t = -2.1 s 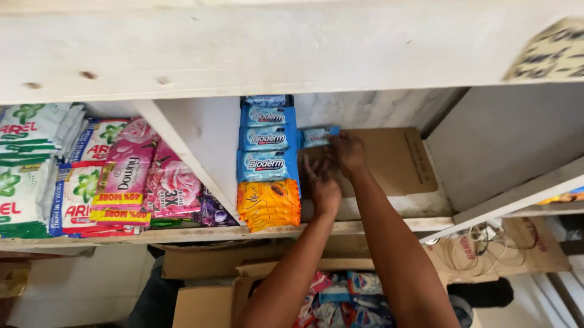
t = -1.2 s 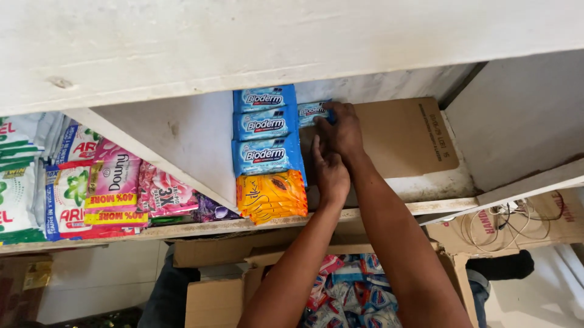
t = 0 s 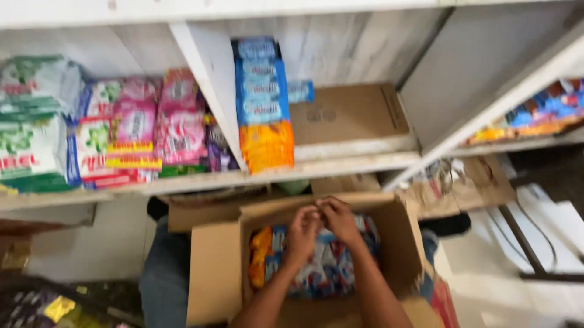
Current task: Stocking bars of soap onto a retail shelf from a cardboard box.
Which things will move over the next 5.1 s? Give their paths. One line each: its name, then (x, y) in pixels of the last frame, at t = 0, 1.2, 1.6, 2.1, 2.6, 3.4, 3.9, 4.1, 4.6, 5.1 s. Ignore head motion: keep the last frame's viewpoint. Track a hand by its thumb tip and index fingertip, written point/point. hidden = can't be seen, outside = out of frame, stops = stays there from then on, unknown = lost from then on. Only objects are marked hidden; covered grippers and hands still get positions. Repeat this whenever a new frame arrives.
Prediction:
blue Bioderm soap bar: hidden (277, 240) (280, 243) (308, 231) (308, 228) (325, 174) (309, 119) (300, 105) (289, 85) (287, 84)
left hand: (316, 215)/(318, 211) (280, 247)/(268, 251) (282, 245)/(275, 253) (298, 232)/(298, 232) (292, 220)/(297, 222) (315, 183)/(315, 179) (303, 139)/(288, 131) (304, 128)/(279, 117) (293, 106)/(279, 96) (296, 110)/(278, 96)
right hand: (321, 203)/(318, 207) (282, 253)/(278, 239) (282, 246)/(287, 244) (320, 215)/(319, 215) (321, 211)/(322, 222) (339, 174)/(337, 173) (321, 119)/(320, 123) (311, 104)/(311, 110) (294, 87)/(300, 85) (293, 94)/(300, 81)

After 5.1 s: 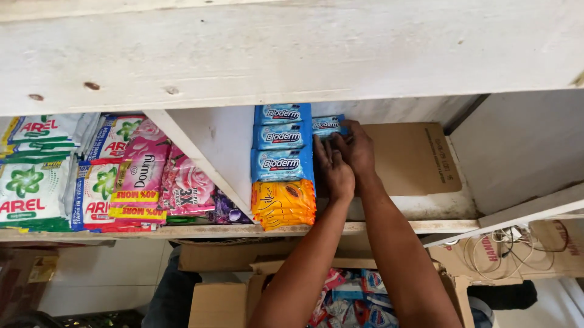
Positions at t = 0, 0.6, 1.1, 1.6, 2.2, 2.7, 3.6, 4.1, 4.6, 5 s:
blue Bioderm soap bar: hidden hidden hidden hidden hidden hidden hidden (299, 279) (303, 280) (329, 288)
left hand: (336, 152)/(317, 135) (333, 149)/(315, 138) (337, 150)/(318, 136) (339, 150)/(320, 135) (345, 155)/(331, 139) (308, 285)/(315, 282) (298, 286)/(293, 287) (293, 281)/(291, 282) (311, 277)/(303, 274) (325, 281)/(323, 281)
right hand: (334, 135)/(343, 121) (334, 139)/(340, 131) (338, 139)/(341, 129) (341, 139)/(343, 124) (349, 133)/(354, 109) (336, 278)/(335, 271) (307, 315)/(305, 309) (303, 285)/(302, 275) (307, 290)/(307, 278) (335, 276)/(335, 278)

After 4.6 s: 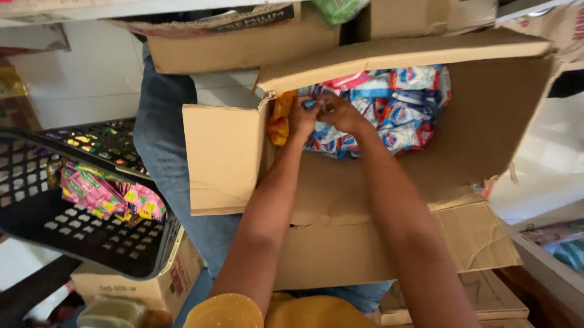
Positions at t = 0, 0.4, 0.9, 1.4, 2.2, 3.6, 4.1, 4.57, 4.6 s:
blue Bioderm soap bar: (312, 105) (347, 113) (348, 118) (348, 119) (366, 116) outside outside outside outside
left hand: (322, 100)/(311, 98) (343, 105)/(339, 105) (334, 111)/(333, 109) (324, 103)/(335, 113) (353, 125)/(353, 111) outside outside outside outside
right hand: (318, 116)/(318, 102) (359, 98)/(356, 102) (375, 97)/(360, 115) (372, 99)/(370, 114) (383, 123)/(383, 115) outside outside outside outside

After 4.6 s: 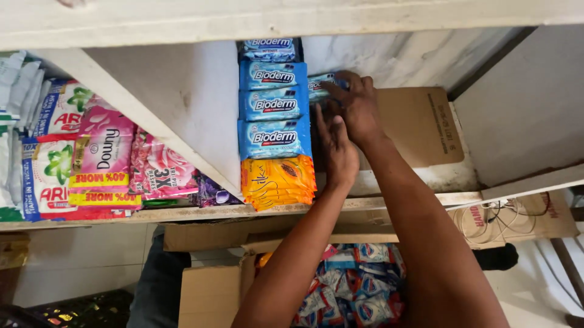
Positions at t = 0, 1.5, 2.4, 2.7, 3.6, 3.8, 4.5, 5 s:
blue Bioderm soap bar: (326, 87) (333, 203) stops
blue Bioderm soap bar: hidden hidden hidden hidden (296, 270) (303, 272) (333, 281) (326, 292)
left hand: (337, 118)/(318, 106) (307, 273)/(306, 267) (297, 270)/(296, 271) (292, 276)/(291, 273) (291, 265)/(292, 264) (296, 262)/(296, 256) (325, 275)/(322, 282) (304, 274)/(310, 279)
right hand: (331, 104)/(328, 82) (311, 262)/(313, 262) (319, 277)/(319, 273) (307, 276)/(311, 276) (301, 278)/(299, 263) (317, 267)/(312, 256) (347, 259)/(346, 270) (343, 266)/(345, 278)

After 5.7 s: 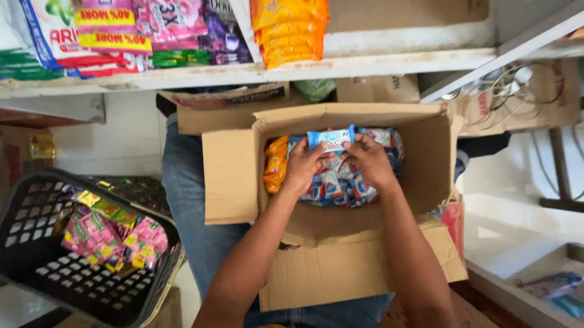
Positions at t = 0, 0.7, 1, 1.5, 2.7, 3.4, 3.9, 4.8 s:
blue Bioderm soap bar: (331, 139) (367, 61) outside outside outside stops
left hand: (324, 144)/(323, 139) (353, 76)/(353, 68) (374, 40)/(342, 11) outside outside (313, 167)/(312, 161) (308, 171)/(308, 169) (295, 151)/(291, 155)
right hand: (347, 144)/(344, 140) (392, 64)/(388, 60) outside outside outside (314, 165)/(314, 160) (311, 173)/(311, 173) (302, 174)/(302, 171)

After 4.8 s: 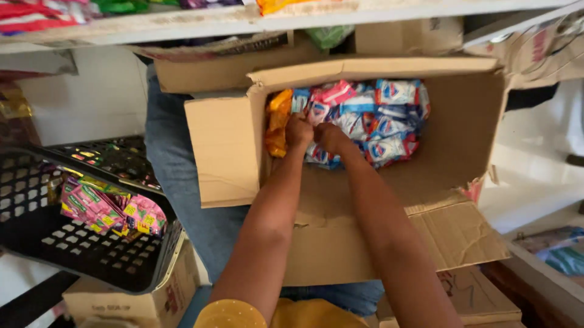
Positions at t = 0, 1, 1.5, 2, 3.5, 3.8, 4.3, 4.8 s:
blue Bioderm soap bar: hidden hidden (348, 119) (346, 155) (377, 107) (448, 54) outside outside
left hand: (312, 114)/(306, 118) (312, 112)/(304, 109) (344, 117)/(341, 112) (343, 150)/(340, 145) (360, 125)/(357, 125) (422, 85)/(420, 72) outside outside
right hand: (318, 140)/(318, 137) (327, 122)/(323, 112) (354, 117)/(354, 101) (346, 171)/(344, 144) (412, 109)/(405, 111) (492, 54)/(483, 57) outside outside

